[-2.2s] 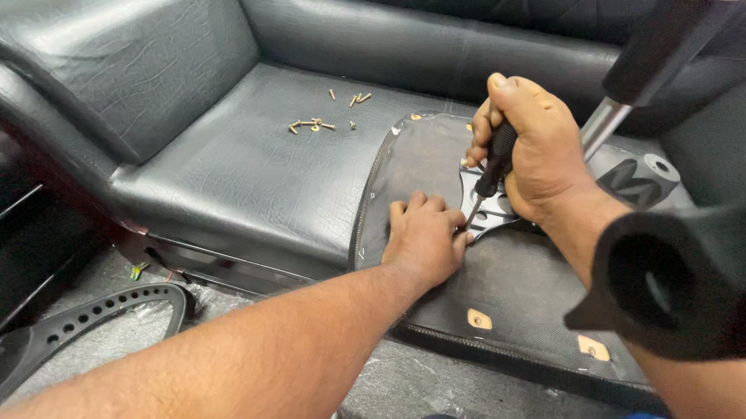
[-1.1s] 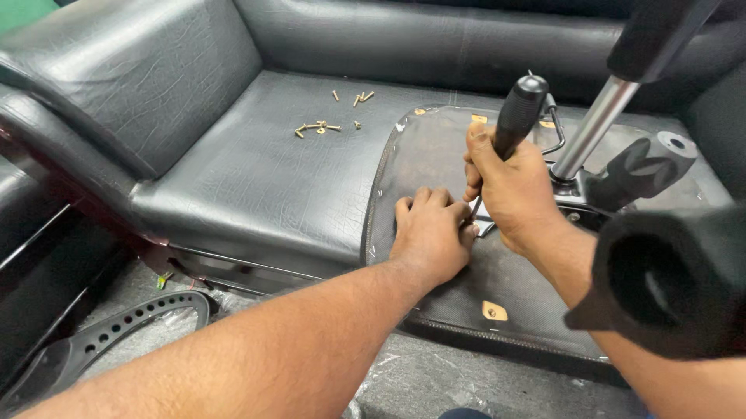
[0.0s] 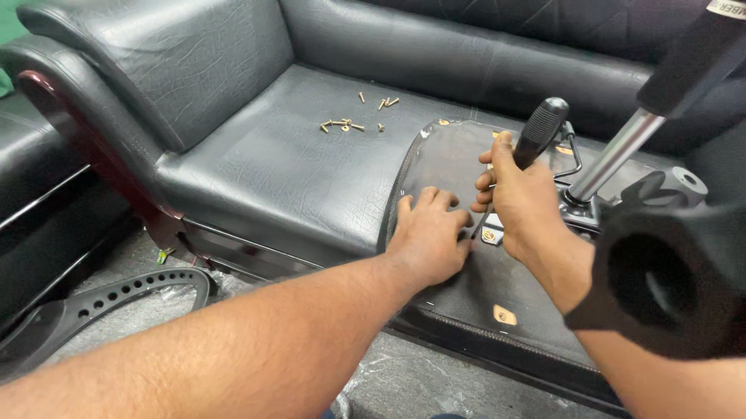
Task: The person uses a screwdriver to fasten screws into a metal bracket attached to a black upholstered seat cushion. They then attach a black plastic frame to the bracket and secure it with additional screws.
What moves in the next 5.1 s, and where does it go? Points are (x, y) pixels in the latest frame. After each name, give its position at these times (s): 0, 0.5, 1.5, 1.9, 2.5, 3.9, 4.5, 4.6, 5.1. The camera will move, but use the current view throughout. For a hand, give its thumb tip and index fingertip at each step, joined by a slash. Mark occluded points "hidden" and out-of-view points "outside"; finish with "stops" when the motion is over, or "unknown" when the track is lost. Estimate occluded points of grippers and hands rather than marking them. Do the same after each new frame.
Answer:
black-handled screwdriver: (522, 157) (521, 159) (493, 203) (490, 202) (497, 201) (503, 250) (554, 243) (566, 239) (547, 230)
office chair seat with bracket and wheeled base: (554, 244) (554, 244) (568, 248) (562, 248) (560, 249) (565, 275) (569, 256) (577, 257) (573, 248)
left hand: (471, 247)/(466, 225) (477, 249)/(458, 223) (463, 231)/(445, 203) (455, 228)/(452, 212) (442, 213)/(386, 210) (417, 256)/(435, 302) (486, 284)/(486, 340) (501, 285)/(494, 340) (503, 291)/(497, 336)
right hand: (503, 132)/(485, 161) (498, 139)/(484, 166) (485, 217)/(494, 223) (484, 215)/(492, 216) (494, 216)/(504, 208) (508, 261)/(504, 227) (556, 258)/(540, 223) (567, 253)/(554, 222) (545, 244)/(555, 227)

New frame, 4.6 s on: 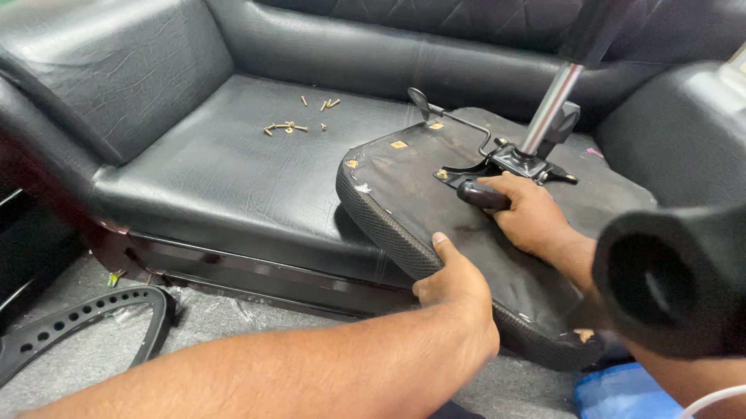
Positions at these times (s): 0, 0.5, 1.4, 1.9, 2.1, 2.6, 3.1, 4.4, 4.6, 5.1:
black-handled screwdriver: (491, 199) (476, 194) (474, 111) (467, 104) (466, 107) (451, 107) (462, 109) stops
left hand: (435, 236)/(439, 290) (441, 246)/(445, 291) (442, 184)/(436, 177) (450, 180)/(440, 179) stops
right hand: (493, 211)/(480, 186) (475, 206)/(482, 191) (468, 98)/(473, 95) (460, 96)/(481, 53) (451, 77)/(468, 58) (446, 70)/(450, 56) (457, 65)/(465, 56) (460, 57)/(464, 57) (451, 60)/(459, 63) (483, 57)/(475, 52)

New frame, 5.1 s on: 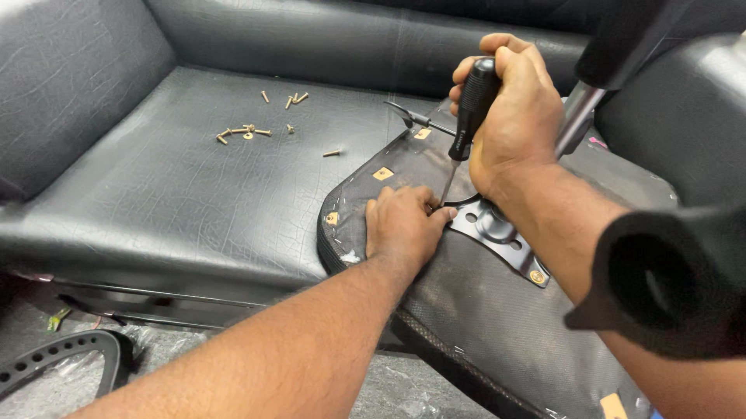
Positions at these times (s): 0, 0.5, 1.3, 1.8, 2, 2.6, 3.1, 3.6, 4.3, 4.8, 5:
black-handled screwdriver: (469, 126) (465, 119) (460, 164) (484, 146) (488, 128) (496, 156) (479, 132) stops
left hand: (454, 213)/(435, 211) (455, 208)/(438, 207) (441, 237)/(434, 234) (446, 232)/(438, 227) (459, 225)/(447, 222) (460, 240)/(448, 234) (452, 237)/(442, 232) (452, 233)/(440, 228) (453, 226)/(442, 222) (453, 236)/(440, 231) (451, 234)/(443, 232)
right hand: (502, 52)/(488, 44) (507, 25)/(465, 57) (494, 110)/(473, 123) (504, 91)/(484, 93) (497, 91)/(487, 95) (503, 110)/(486, 153) (484, 79)/(475, 117) (493, 68)/(481, 85) (478, 83)/(464, 111) (481, 81)/(466, 95) (478, 91)/(471, 100)

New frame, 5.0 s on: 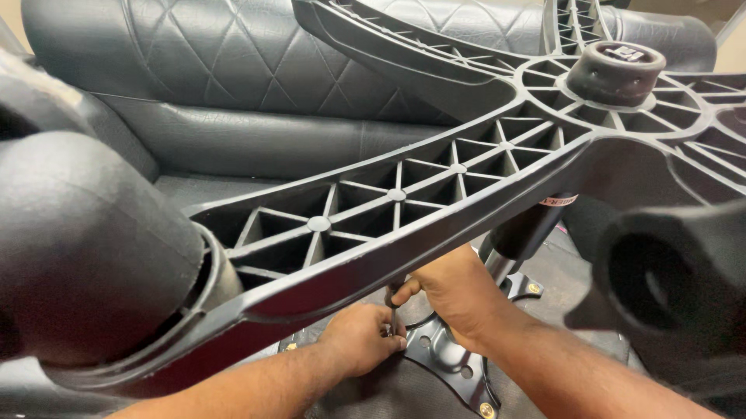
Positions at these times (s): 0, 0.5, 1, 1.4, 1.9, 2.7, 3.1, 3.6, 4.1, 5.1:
black-handled screwdriver: (396, 289) (392, 295) (390, 300) (394, 292) (386, 280) (388, 292) (386, 290) (388, 286) (393, 277) (381, 292)
right hand: (389, 260)/(387, 263) (391, 264)/(385, 260) (397, 264)/(388, 273) (390, 255)/(383, 262) (371, 240)/(368, 243) (390, 249)/(378, 264) (386, 250)/(379, 267) (385, 248)/(375, 259) (386, 258)/(390, 241) (376, 278)/(359, 275)

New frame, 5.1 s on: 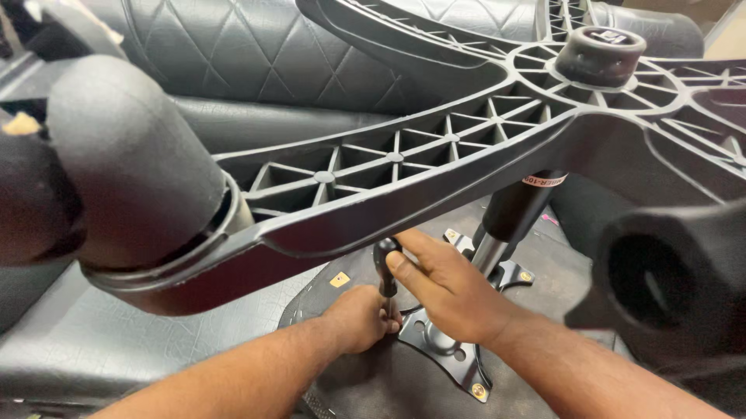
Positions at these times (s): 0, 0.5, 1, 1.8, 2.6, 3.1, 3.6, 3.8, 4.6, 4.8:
left hand: (397, 329)/(395, 326) (393, 332)/(391, 327) (394, 333)/(396, 325) (383, 329)/(380, 324) (388, 336)/(388, 328) stops
right hand: (382, 256)/(366, 253) (388, 253)/(364, 230) (379, 273)/(373, 240) (390, 240)/(381, 232) (389, 239)/(384, 231) (378, 238)/(375, 240) (375, 238)/(375, 233) (379, 232)/(375, 245) (383, 251)/(383, 240) (396, 246)/(380, 256)

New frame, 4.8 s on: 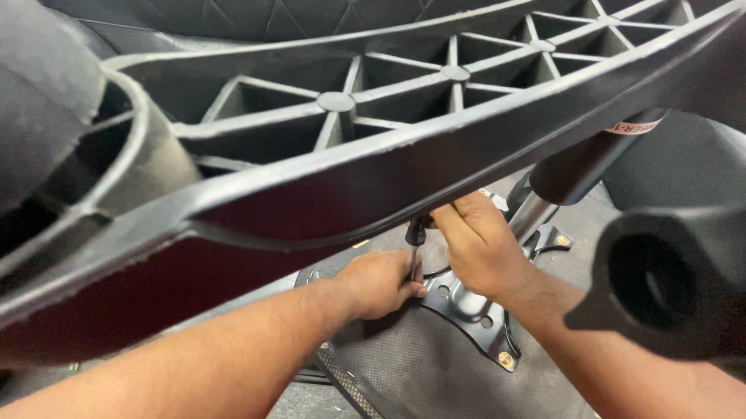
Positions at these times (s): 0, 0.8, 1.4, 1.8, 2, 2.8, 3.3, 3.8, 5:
black-handled screwdriver: (416, 230) (421, 224) (418, 223) (414, 229) (414, 234) (414, 239) (414, 242) (405, 250) (414, 216)
left hand: (422, 292)/(412, 286) (419, 290)/(413, 282) (419, 284)/(410, 277) (417, 286)/(408, 278) (414, 290)/(405, 284) (402, 289)/(406, 288) (414, 299)/(405, 287) stops
right hand: (428, 198)/(408, 209) (422, 197)/(404, 189) (426, 191)/(402, 195) (419, 197)/(401, 202) (410, 206)/(412, 209) (425, 209)/(415, 218) (425, 216)/(420, 220) (421, 220)/(415, 216) (415, 187)/(415, 172)

